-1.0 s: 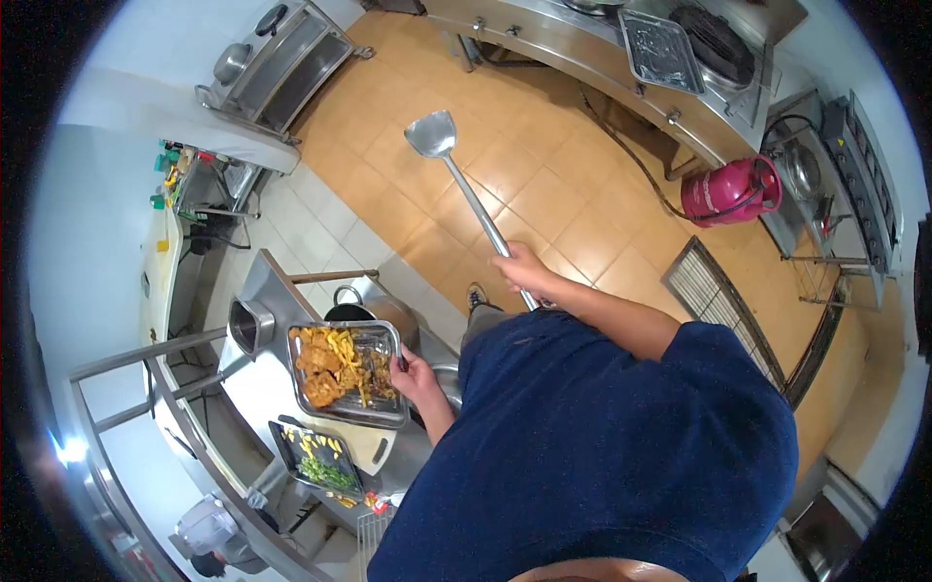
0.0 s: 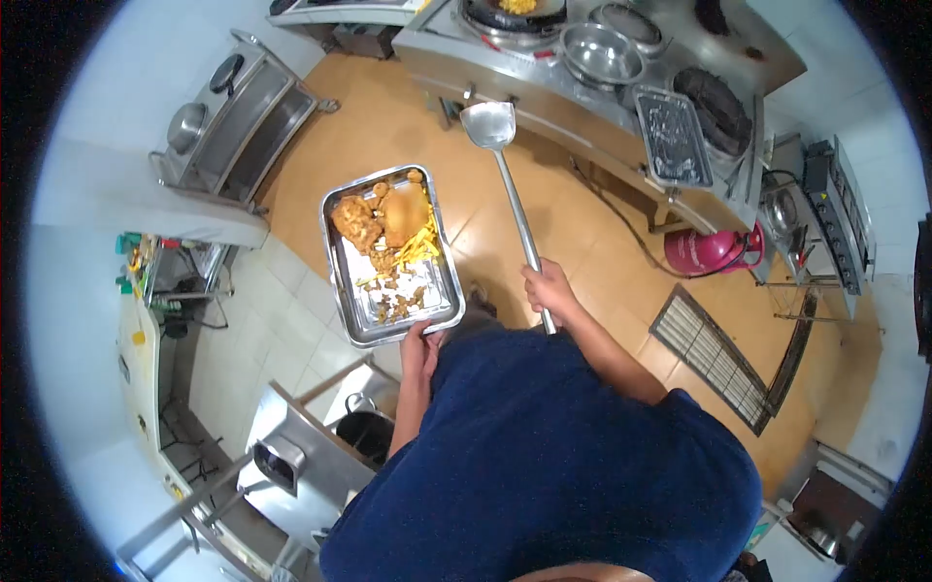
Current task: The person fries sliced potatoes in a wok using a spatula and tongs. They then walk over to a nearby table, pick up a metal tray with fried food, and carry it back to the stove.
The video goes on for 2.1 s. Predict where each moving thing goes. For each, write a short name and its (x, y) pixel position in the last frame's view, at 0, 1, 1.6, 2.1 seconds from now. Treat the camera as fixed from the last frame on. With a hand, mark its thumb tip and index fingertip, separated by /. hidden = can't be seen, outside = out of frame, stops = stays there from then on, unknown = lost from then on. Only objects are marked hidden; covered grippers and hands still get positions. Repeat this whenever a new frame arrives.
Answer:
metal tray of fried food: (390, 256) (442, 62) (419, 49) (425, 42)
long metal spatula: (517, 207) (548, 33) outside outside
left hand: (425, 322)/(424, 309) (454, 106)/(456, 108) (413, 83)/(416, 86) (422, 72)/(424, 75)
right hand: (520, 266)/(531, 274) (552, 63)/(554, 74) outside/(586, 5) outside

